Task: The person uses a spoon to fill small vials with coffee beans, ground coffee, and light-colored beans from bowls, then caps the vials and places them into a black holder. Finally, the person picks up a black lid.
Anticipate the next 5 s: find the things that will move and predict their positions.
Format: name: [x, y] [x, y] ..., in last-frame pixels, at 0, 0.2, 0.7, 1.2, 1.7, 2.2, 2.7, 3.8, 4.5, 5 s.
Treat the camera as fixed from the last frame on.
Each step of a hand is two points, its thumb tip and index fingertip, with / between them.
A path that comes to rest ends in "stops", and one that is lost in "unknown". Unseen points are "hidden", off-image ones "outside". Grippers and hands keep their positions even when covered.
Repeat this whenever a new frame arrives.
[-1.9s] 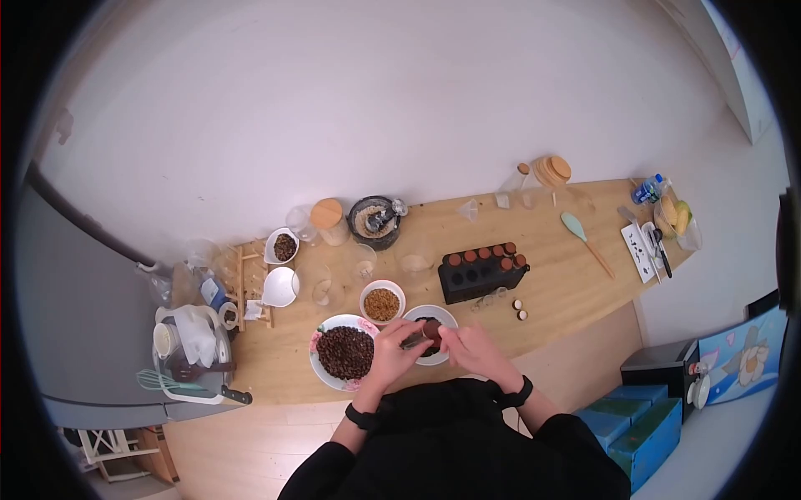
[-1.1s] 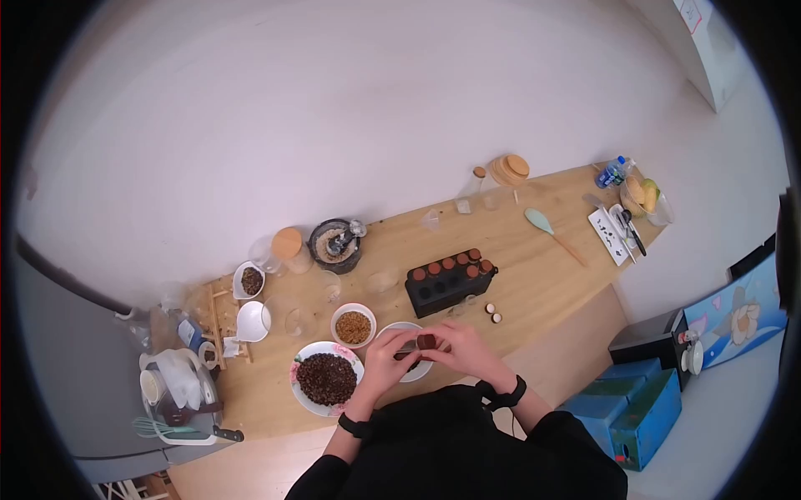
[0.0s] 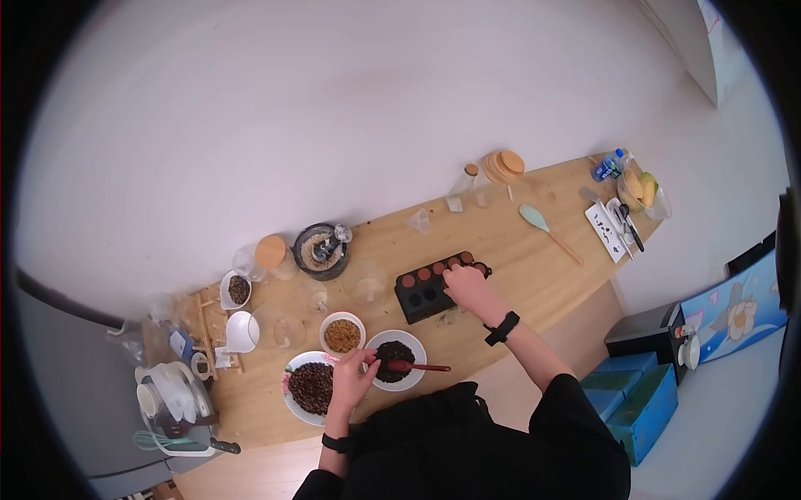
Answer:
small glass vial: [463, 309] [463, 309] [463, 311] [419, 383] [330, 387] [317, 389] [306, 390] [317, 353] stops
dark red spoon: [414, 366] [414, 366] [414, 366] [414, 366] [414, 365] [416, 367] [365, 335] stops
left hand: [376, 363]/[374, 353] [377, 365]/[374, 355] [381, 367]/[379, 357] [423, 392]/[421, 367] [345, 391]/[333, 376] [328, 394]/[318, 379] [317, 393]/[306, 379] [327, 354]/[318, 343] [319, 359]/[309, 348] [320, 360]/[311, 350]
right hand: [448, 291]/[451, 279] [445, 292]/[449, 280] [465, 318]/[465, 303] [426, 392]/[428, 372] [434, 377]/[445, 363] [427, 379]/[427, 370] [367, 338]/[370, 332] [384, 327]/[382, 327] [370, 330]/[372, 329] [384, 326]/[382, 328]

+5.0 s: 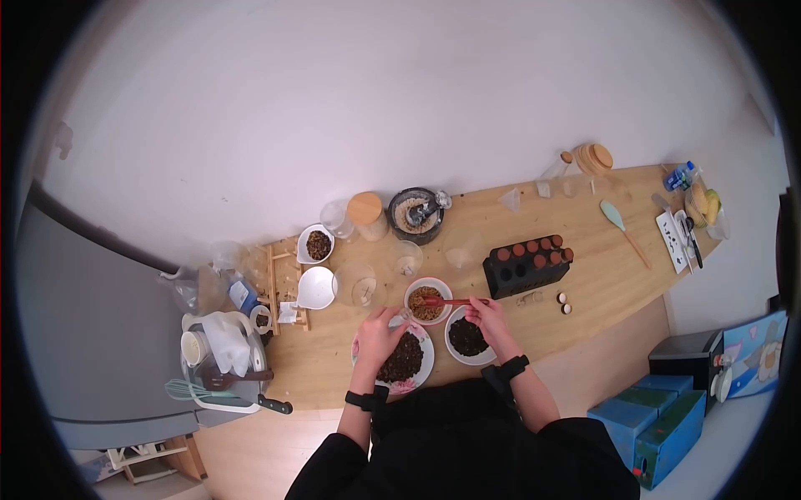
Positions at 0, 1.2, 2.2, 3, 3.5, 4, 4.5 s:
left hand: [406, 323]/[399, 311] [406, 322]/[399, 311] [418, 314]/[411, 301] [406, 320]/[397, 309] [406, 321]/[398, 308] [420, 311]/[413, 300] [404, 320]/[395, 309]

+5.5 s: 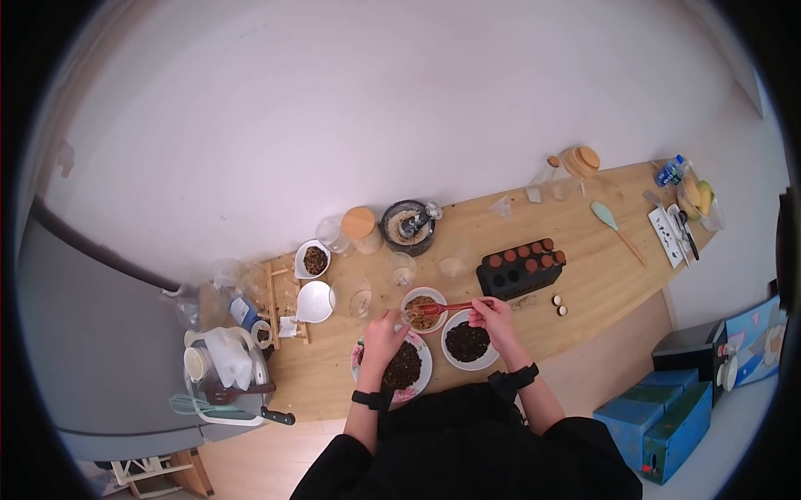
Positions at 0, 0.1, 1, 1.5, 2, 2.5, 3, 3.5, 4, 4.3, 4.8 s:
small glass vial: [400, 322] [403, 321] [386, 317] [400, 322] [420, 339] [462, 356] [451, 362] [449, 350] [451, 355] [450, 353] [448, 346]
brown vial cap with white lining: [562, 310] [562, 310] [562, 310] [562, 310] [575, 318] [482, 355] [476, 364] [472, 346] [473, 351] [473, 339] [466, 339]
left hand: [408, 325]/[401, 314] [411, 324]/[403, 312] [399, 317]/[395, 304] [415, 327]/[409, 309] [436, 344]/[432, 326] [467, 367]/[467, 347] [463, 377]/[467, 359] [457, 357]/[460, 337] [463, 366]/[462, 351] [463, 358]/[460, 341] [457, 351]/[452, 333]
right hand: [475, 299]/[473, 302] [475, 298]/[472, 300] [453, 315]/[458, 312] [545, 321]/[563, 313] [568, 317]/[579, 316] [477, 365]/[469, 344] [473, 374]/[472, 359] [460, 352]/[471, 342] [464, 357]/[475, 349] [465, 329]/[473, 335] [469, 343]/[475, 335]

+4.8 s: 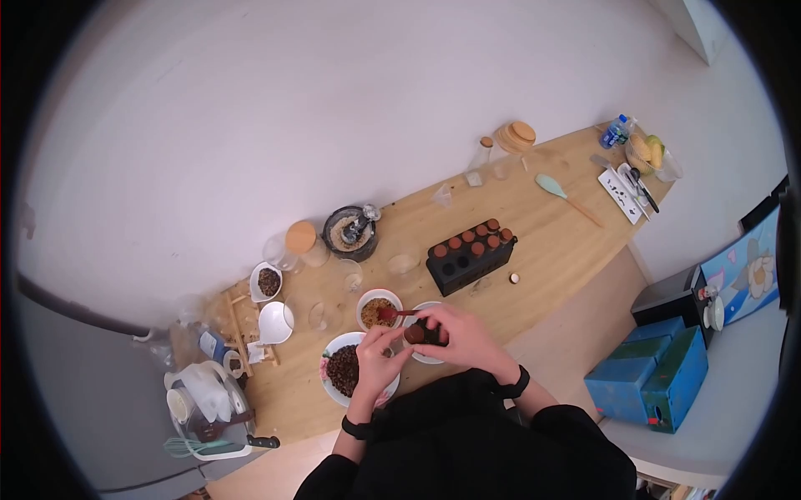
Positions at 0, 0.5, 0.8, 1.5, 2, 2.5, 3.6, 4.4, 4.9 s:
small glass vial: [400, 344] [421, 333] [471, 258] stops
small glass vial: [481, 286] [481, 286] [481, 286] [481, 286] [481, 286] [426, 344] [320, 399] [319, 397] [329, 390]
brown vial cap with white lining: [414, 334] [437, 326] [485, 252] [473, 254] [466, 255] stops
dark red spoon: [398, 314] [398, 314] [398, 314] [398, 314] [398, 314] [398, 314] [359, 348] [375, 357] [368, 352]
left hand: [413, 347]/[403, 329] [424, 347]/[418, 327] [403, 351]/[398, 336] [388, 358]/[385, 349] [379, 357]/[375, 349] [422, 362]/[415, 338] [329, 401]/[315, 394] [330, 397]/[314, 389] [333, 396]/[322, 385]
right hand: [419, 337]/[424, 328] [434, 338]/[432, 323] [485, 262]/[486, 245] [468, 265]/[467, 252] [487, 288]/[494, 275] [434, 346]/[441, 330] [382, 357]/[370, 352] [385, 350]/[381, 350] [392, 334]/[384, 338]

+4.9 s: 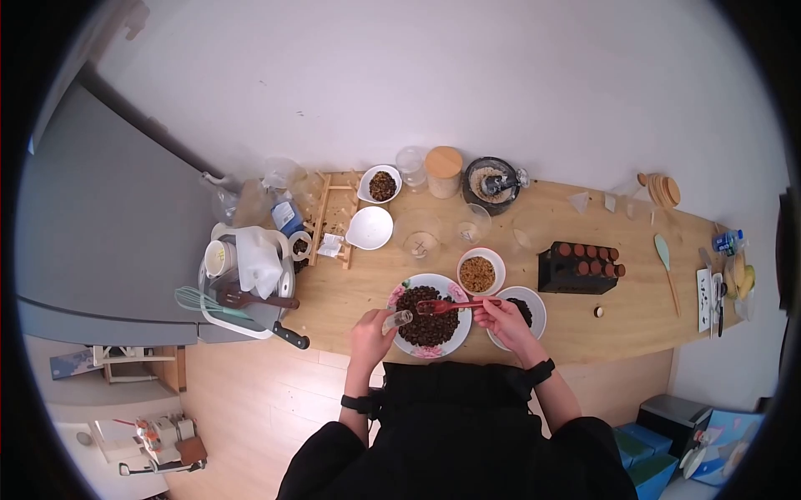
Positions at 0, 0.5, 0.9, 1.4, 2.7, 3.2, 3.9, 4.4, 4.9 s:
dark red spoon: [456, 305] [454, 312] [467, 310] [455, 311] [450, 306] [448, 307] [471, 316] [448, 314] [454, 307]
right hand: [487, 301]/[476, 300] [469, 319]/[464, 310] [479, 307]/[476, 303] [480, 303]/[470, 304] [465, 300]/[458, 299] [480, 300]/[470, 301] [480, 313]/[478, 310] [468, 306]/[459, 308] [487, 301]/[476, 300]

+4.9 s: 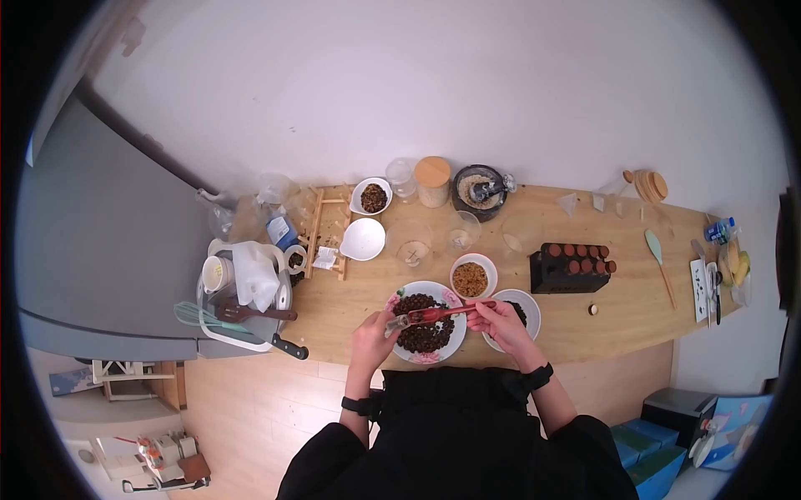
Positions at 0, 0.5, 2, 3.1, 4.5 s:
small glass vial: [396, 324] [396, 321] [393, 321] [396, 308] [507, 332]
brown vial cap with white lining: [593, 309] [593, 309] [593, 309] [593, 309] [541, 304]
dark red spoon: [448, 311] [452, 299] [446, 308] [460, 340] hidden
left hand: [397, 331]/[392, 318] [398, 327]/[392, 315] [397, 327]/[392, 314] [393, 309]/[386, 298] [511, 329]/[509, 315]
right hand: [480, 304]/[470, 303] [468, 303]/[464, 295] [473, 302]/[463, 301] [474, 351]/[480, 340] [543, 314]/[534, 292]

